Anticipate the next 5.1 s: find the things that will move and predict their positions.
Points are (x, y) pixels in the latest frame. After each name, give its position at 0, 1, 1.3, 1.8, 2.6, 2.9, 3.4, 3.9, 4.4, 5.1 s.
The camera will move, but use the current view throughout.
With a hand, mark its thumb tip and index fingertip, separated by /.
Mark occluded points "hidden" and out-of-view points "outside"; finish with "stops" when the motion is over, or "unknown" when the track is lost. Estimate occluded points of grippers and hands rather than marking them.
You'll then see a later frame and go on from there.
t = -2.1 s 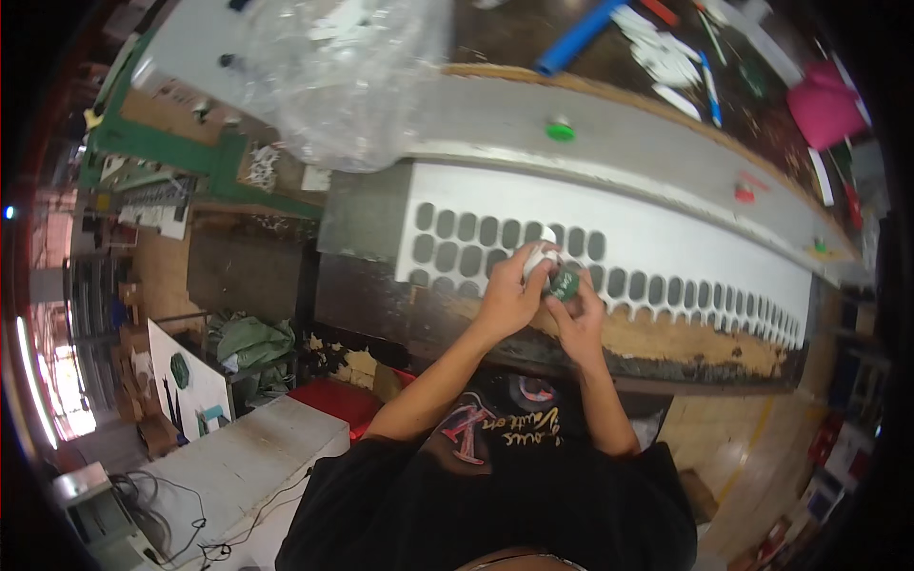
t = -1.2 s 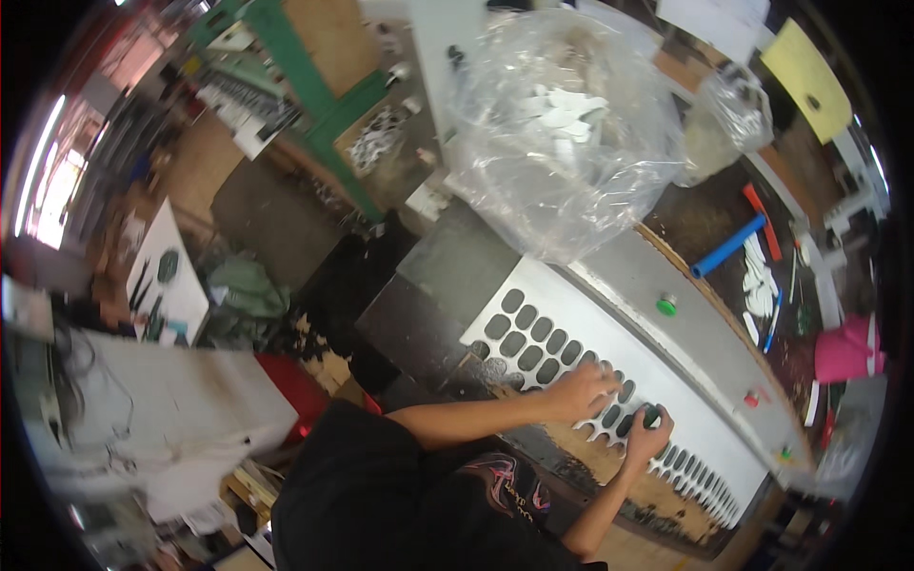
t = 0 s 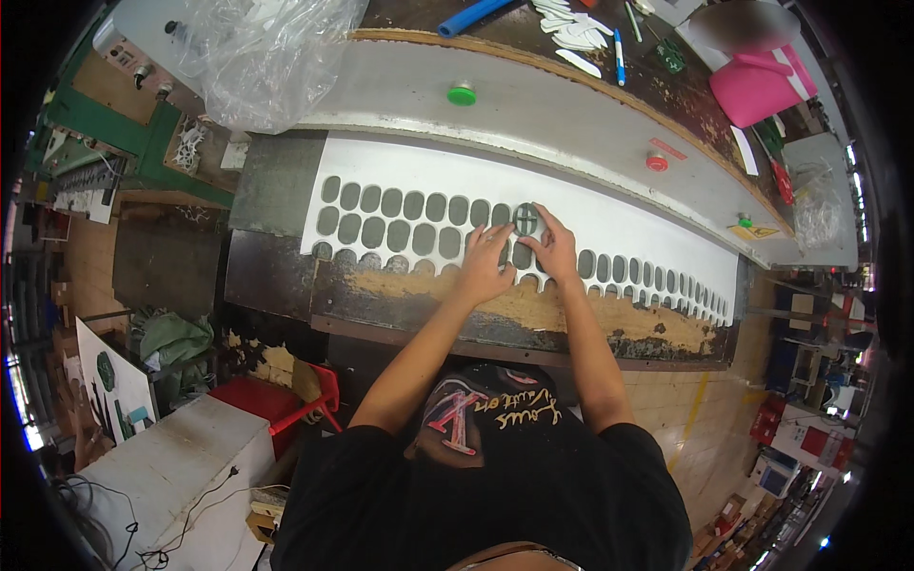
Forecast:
green oval cutting die: (526, 218) (532, 186) hidden hidden (525, 216) (547, 238) (548, 292) (547, 299) (546, 291) (531, 293)
worn sliding press table: (526, 304) (526, 274) (535, 254) (534, 250) (517, 320) stops
stack of white oval cutouts: hidden hidden hidden hidden hidden (535, 243) (543, 291) (538, 296) (532, 287) (512, 281)
left hand: (508, 264)/(512, 224) (457, 153)/(436, 132) (446, 129)/(420, 138) (463, 304)/(455, 278) (495, 243)/(492, 215) (498, 254)/(495, 227) (519, 242)/(511, 236) (521, 244)/(513, 233) (536, 281)/(542, 266) (513, 266)/(527, 271)
right hand: (521, 242)/(535, 204) (505, 306)/(515, 285) (506, 311)/(513, 292) (514, 314)/(524, 293) (516, 225)/(543, 205) (552, 241)/(546, 231) (565, 287)/(555, 271) (559, 294)/(550, 279) (539, 299)/(540, 285) (525, 304)/(536, 291)

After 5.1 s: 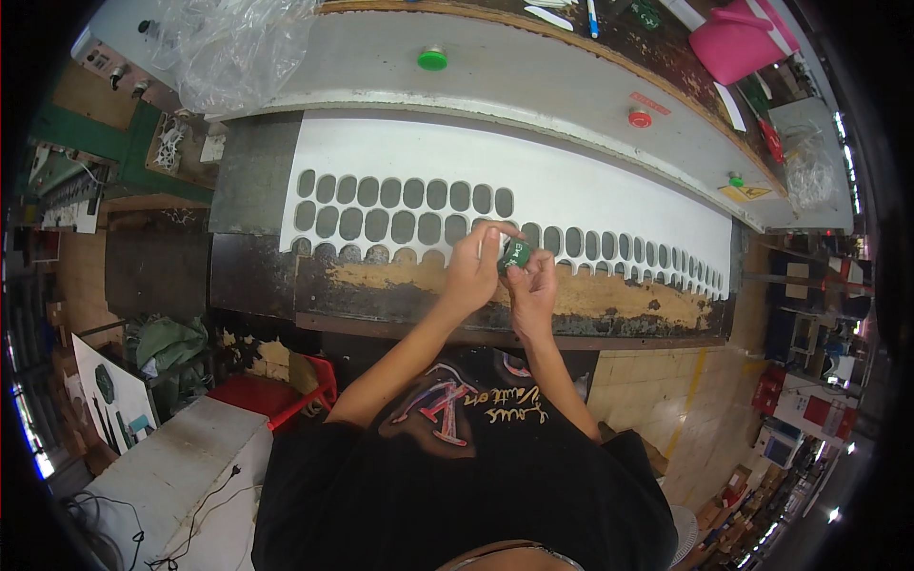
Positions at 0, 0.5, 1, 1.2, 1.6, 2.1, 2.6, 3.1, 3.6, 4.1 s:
green oval cutting die: (516, 253) (503, 262) (532, 246) (542, 209) (531, 189) (528, 199) (527, 198) (527, 189) (537, 144) hidden
worn sliding press table: (503, 293) (503, 293) (503, 293) (503, 293) (503, 293) (503, 293) (503, 293) (503, 293) (520, 226) (529, 214)
stack of white oval cutouts: (497, 246) (483, 255) (211, 20) outside hidden hidden hidden hidden hidden hidden
left hand: (496, 227)/(512, 234) (498, 244)/(502, 240) outside outside (485, 191)/(477, 163) (520, 246)/(513, 210) (519, 246)/(514, 212) (515, 237)/(513, 204) (411, 79)/(389, 78) (451, 214)/(438, 208)
right hand: (512, 268)/(522, 253) (491, 278)/(493, 252) (539, 237)/(538, 235) (532, 204)/(547, 197) (514, 206)/(535, 174) (526, 231)/(533, 189) (524, 229)/(531, 189) (523, 220)/(532, 178) (497, 287)/(503, 269) (507, 276)/(513, 255)

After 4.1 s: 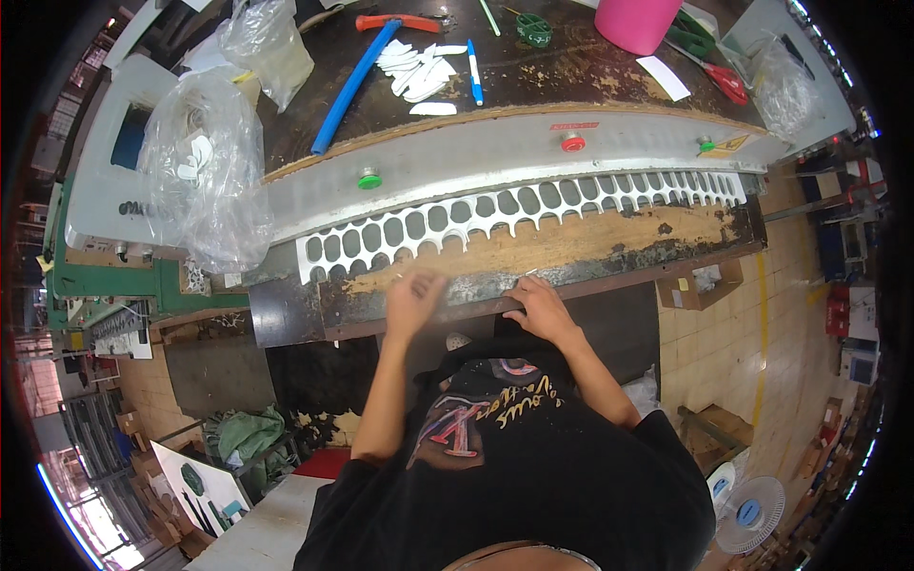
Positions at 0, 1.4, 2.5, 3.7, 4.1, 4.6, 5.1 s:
green oval cutting die: hidden (531, 254) (550, 324) (528, 300) (500, 302) (494, 306) (533, 308)
worn sliding press table: (514, 253) (524, 321) stops
stack of white oval cutouts: hidden (530, 251) (546, 322) (519, 297) (481, 299) (472, 295) (165, 144)
left hand: (443, 280)/(432, 278) (494, 285)/(478, 261) (503, 253)/(506, 245) (507, 291)/(511, 264) (486, 293)/(493, 284) (479, 289)/(485, 283) (166, 140)/(150, 134)
right hand: (509, 315)/(509, 295) (540, 249)/(543, 242) (558, 319)/(552, 313) (534, 304)/(534, 292) (495, 313)/(494, 301) (489, 320)/(487, 298) (540, 302)/(546, 287)

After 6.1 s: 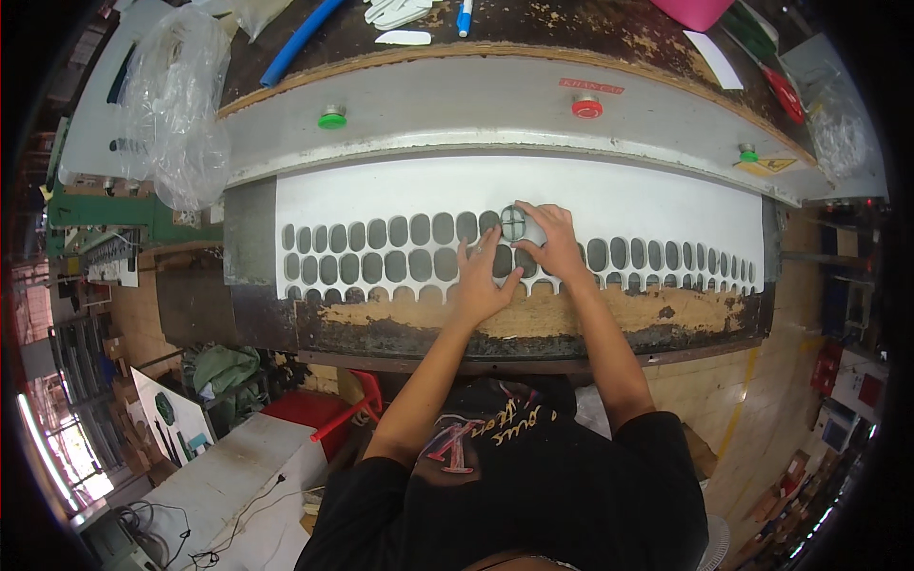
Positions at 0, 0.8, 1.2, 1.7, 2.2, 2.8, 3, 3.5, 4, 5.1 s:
green oval cutting die: (513, 223) (508, 220) (511, 218) (523, 172) (523, 172) (523, 172) (523, 172) (519, 216) (591, 250) (571, 285)
worn sliding press table: (521, 313) (521, 313) (521, 313) (516, 273) (521, 247) (527, 239) (527, 250) (513, 312) stops
stack of white oval cutouts: hidden hidden hidden hidden hidden hidden hidden hidden (565, 250) (539, 278)
left hand: (521, 270)/(497, 227) (521, 277)/(505, 237) (517, 276)/(494, 228) (354, 170)/(336, 155) (360, 169)/(345, 181) (468, 311)/(460, 288) (468, 322)/(460, 299) (487, 234)/(483, 202) (509, 231)/(502, 215) (508, 232)/(503, 211)
right hand: (517, 245)/(518, 204) (527, 251)/(525, 209) (526, 251)/(525, 210) (522, 302)/(528, 278) (512, 317)/(519, 296) (534, 319)/(544, 294) (534, 324)/(544, 302) (497, 221)/(517, 195) (585, 253)/(578, 232) (552, 283)/(560, 266)

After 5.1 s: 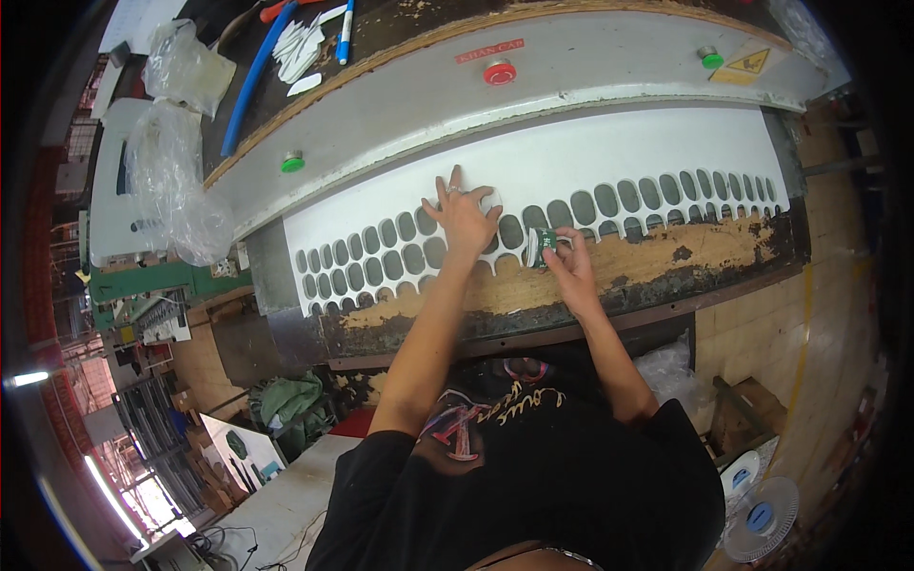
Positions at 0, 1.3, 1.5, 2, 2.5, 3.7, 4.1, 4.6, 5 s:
green oval cutting die: (541, 247) (555, 266) (554, 261) (549, 262) (532, 270) (561, 256) (554, 233) (478, 235) (408, 257)
stack of white oval cutouts: (531, 248) (540, 261) (538, 257) (538, 253) (524, 258) (548, 249) (536, 223) (471, 233) (411, 235)
left hand: (496, 211)/(486, 192) (487, 207)/(479, 203) (480, 200)/(470, 199) (495, 202)/(484, 201) (495, 202)/(492, 197) (503, 186)/(498, 180) (538, 229)/(544, 212) (468, 229)/(486, 218) (419, 226)/(435, 227)
right hand: (545, 250)/(551, 232) (552, 264)/(560, 250) (550, 261)/(558, 247) (552, 249)/(556, 251) (536, 257)/(541, 255) (561, 250)/(566, 248) (554, 242)/(548, 233) (494, 253)/(498, 226) (455, 262)/(444, 231)

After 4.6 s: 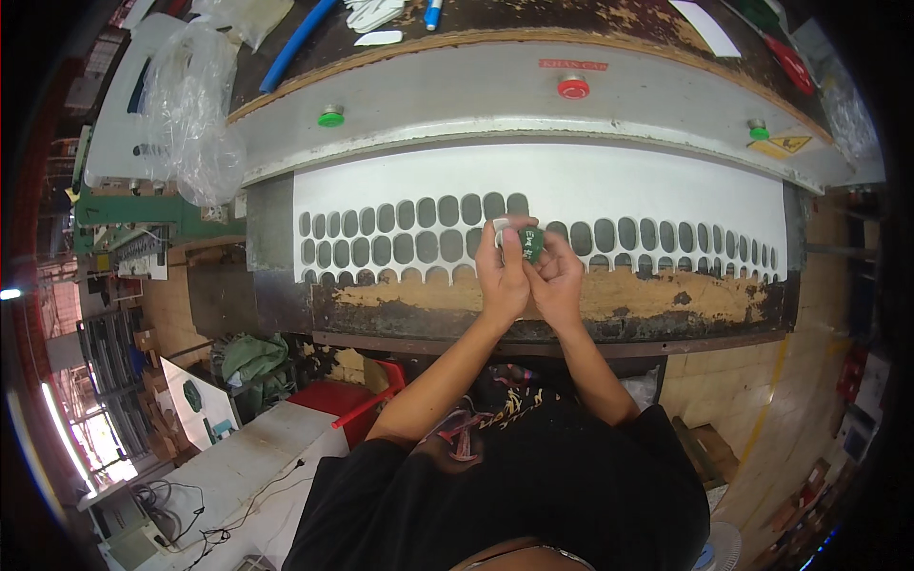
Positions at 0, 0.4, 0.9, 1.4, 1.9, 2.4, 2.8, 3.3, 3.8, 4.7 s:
green oval cutting die: (530, 243) (492, 240) (437, 242) (393, 276) (506, 279) (561, 206) (544, 198) (549, 200) (553, 200) hidden
worn sliding press table: (528, 298) (528, 298) (528, 298) (528, 298) (528, 298) (528, 298) (528, 298) (528, 298) (528, 298) (539, 220)
stack of white oval cutouts: (504, 234) (441, 221) (431, 240) (360, 272) (157, 104) hidden hidden hidden hidden hidden
left hand: (504, 230)/(521, 223) (452, 214)/(467, 219) (326, 189)/(346, 182) (370, 273)/(372, 254) (149, 99)/(150, 96) (415, 210)/(410, 202) (549, 245)/(520, 198) (554, 251)/(533, 208) (551, 253)/(537, 208) (537, 284)/(524, 263)
right hand: (518, 259)/(529, 233) (479, 259)/(475, 225) (422, 259)/(435, 225) (390, 279)/(395, 260) (507, 274)/(526, 270) (546, 210)/(571, 190) (549, 221)/(550, 181) (557, 220)/(553, 181) (561, 220)/(559, 181) (737, 121)/(739, 152)

